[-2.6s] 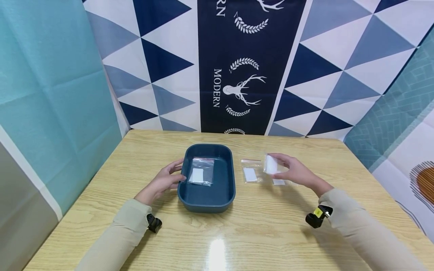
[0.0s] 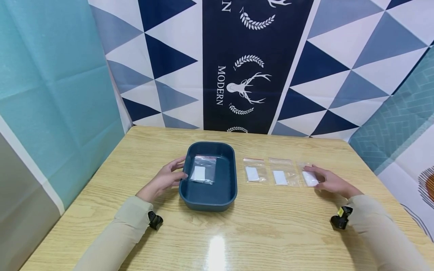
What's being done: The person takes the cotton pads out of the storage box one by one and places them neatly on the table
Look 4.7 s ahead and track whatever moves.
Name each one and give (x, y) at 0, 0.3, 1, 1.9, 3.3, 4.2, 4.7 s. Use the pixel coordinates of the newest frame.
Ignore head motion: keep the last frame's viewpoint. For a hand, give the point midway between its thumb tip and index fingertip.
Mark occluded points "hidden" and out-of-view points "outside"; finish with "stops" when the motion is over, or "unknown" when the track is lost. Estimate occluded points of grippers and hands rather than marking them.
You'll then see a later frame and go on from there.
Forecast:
right hand: (316, 179) (318, 176) (303, 169) (275, 160) (230, 144) (218, 134) (211, 138)

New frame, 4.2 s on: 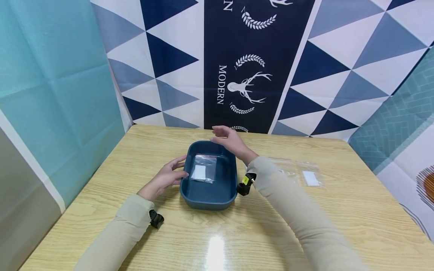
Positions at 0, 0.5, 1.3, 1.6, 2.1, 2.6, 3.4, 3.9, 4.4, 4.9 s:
cotton pad in clear zip bag: (203, 169) (203, 169) (203, 169) (203, 169) (200, 170) (200, 164) (202, 158) (210, 154) (220, 153) (232, 157)
right hand: (218, 133) (211, 137) (206, 158) (206, 164) (207, 172) (208, 166) (210, 160) (217, 156) (228, 153) (239, 158)

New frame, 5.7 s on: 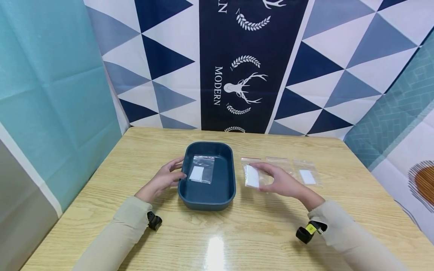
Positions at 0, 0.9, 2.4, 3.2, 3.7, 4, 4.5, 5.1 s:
cotton pad in clear zip bag: (252, 176) (259, 200) (256, 205) stops
right hand: (260, 176) (266, 202) (259, 193) (243, 171) (229, 158) (225, 151) (216, 142) (205, 140)

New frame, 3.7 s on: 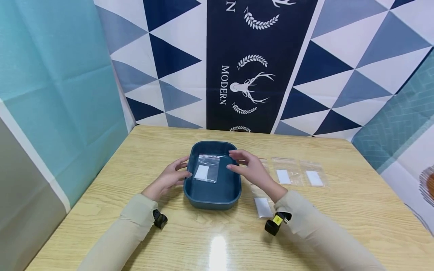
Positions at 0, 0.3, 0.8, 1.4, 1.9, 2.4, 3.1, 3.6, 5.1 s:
cotton pad in clear zip bag: (205, 169) (205, 169) (205, 169) (205, 169) (205, 169) (202, 170) (202, 169) (202, 163) (224, 158)
right hand: (235, 158) (231, 151) (222, 142) (211, 140) (207, 157) (208, 172) (211, 171) (209, 165) (230, 159)

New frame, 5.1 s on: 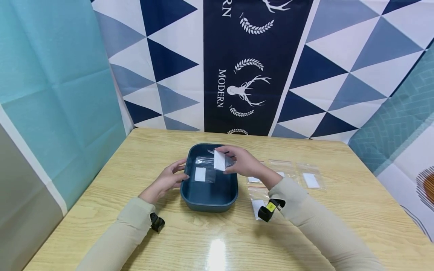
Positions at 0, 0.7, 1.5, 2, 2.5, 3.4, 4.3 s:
cotton pad in clear zip bag: (220, 160) (249, 169) (286, 191) (296, 199) (294, 204) (292, 210) (289, 210)
right hand: (227, 161) (254, 169) (291, 191) (301, 199) (298, 206) (296, 212) (285, 187)

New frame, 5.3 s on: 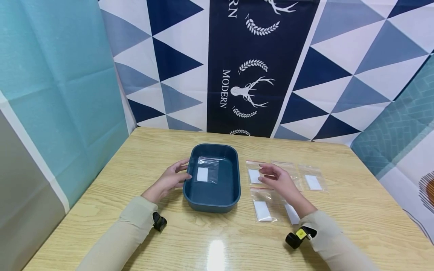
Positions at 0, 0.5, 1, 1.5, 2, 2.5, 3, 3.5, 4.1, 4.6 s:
right hand: (266, 171) (257, 164) (247, 155) (236, 147) (225, 138) (218, 140) (210, 159) (210, 173) (211, 168) (209, 173)

